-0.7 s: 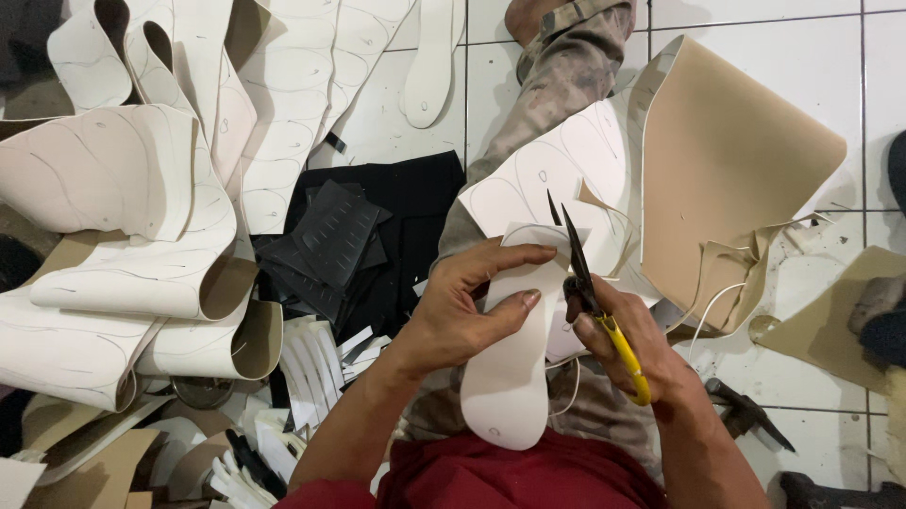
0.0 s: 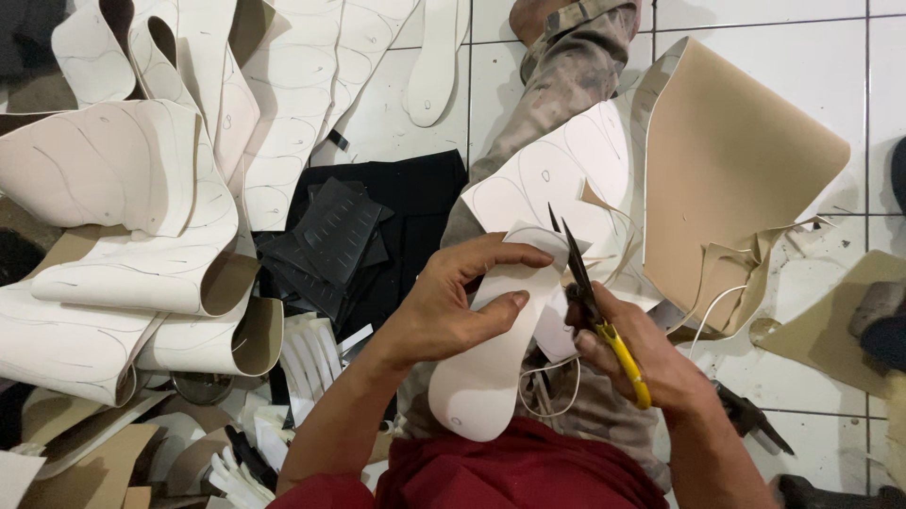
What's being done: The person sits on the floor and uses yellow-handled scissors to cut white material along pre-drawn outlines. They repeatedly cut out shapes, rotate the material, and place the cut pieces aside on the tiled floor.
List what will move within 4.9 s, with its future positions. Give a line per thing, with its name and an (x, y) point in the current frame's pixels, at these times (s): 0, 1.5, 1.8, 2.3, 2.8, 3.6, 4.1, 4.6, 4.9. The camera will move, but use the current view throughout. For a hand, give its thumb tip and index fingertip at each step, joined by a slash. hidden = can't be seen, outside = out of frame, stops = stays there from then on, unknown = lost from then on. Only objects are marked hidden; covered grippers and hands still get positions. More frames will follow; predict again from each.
yellow-handled scissors: (590, 307) (588, 280) (569, 293) (574, 287) (578, 292) (584, 279) (575, 284) (580, 282) (583, 285)
white insole cutout: (497, 334) (458, 267) (431, 292) (439, 299) (434, 291) (489, 192) (475, 209) (478, 204) (477, 192)
left hand: (524, 297)/(546, 260) (539, 300)/(551, 267) (530, 245)/(536, 246) (541, 239)/(546, 249) (555, 257)/(529, 236) (520, 247)/(480, 262) (563, 248)/(536, 228) (560, 251)/(534, 226) (554, 256)/(528, 226)
right hand: (576, 336)/(580, 322) (577, 297)/(561, 318) (556, 316)/(542, 322) (559, 320)/(543, 307) (571, 311)/(552, 315) (573, 293)/(554, 318) (561, 303)/(547, 290) (570, 302)/(556, 306) (576, 302)/(560, 310)

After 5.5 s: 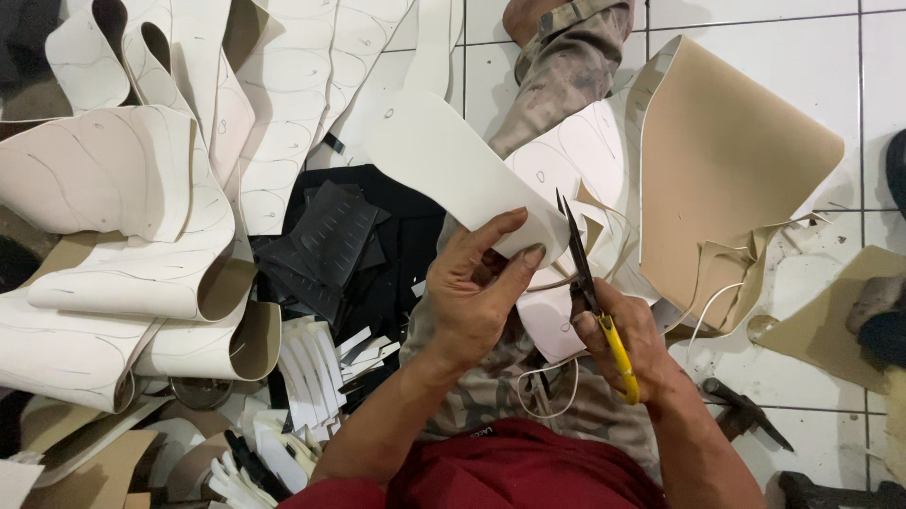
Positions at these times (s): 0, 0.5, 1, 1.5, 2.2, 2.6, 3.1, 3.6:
yellow-handled scissors: (590, 294) (594, 300) (595, 303) (570, 308) (567, 309) (570, 311) (576, 304) (619, 287)
white insole cutout: (467, 177) (470, 170) (474, 165) (480, 180) (465, 174) (463, 170) (462, 166) (374, 123)
left hand: (538, 258)/(515, 219) (538, 258)/(519, 213) (535, 261)/(522, 219) (526, 252)/(508, 213) (528, 254)/(503, 215) (521, 253)/(498, 213) (521, 252)/(500, 208) (405, 192)/(350, 132)
right hand: (583, 315)/(578, 322) (592, 320)/(591, 326) (591, 323)/(600, 334) (563, 337)/(550, 333) (560, 327)/(553, 338) (568, 329)/(564, 345) (575, 321)/(569, 332) (614, 297)/(587, 317)

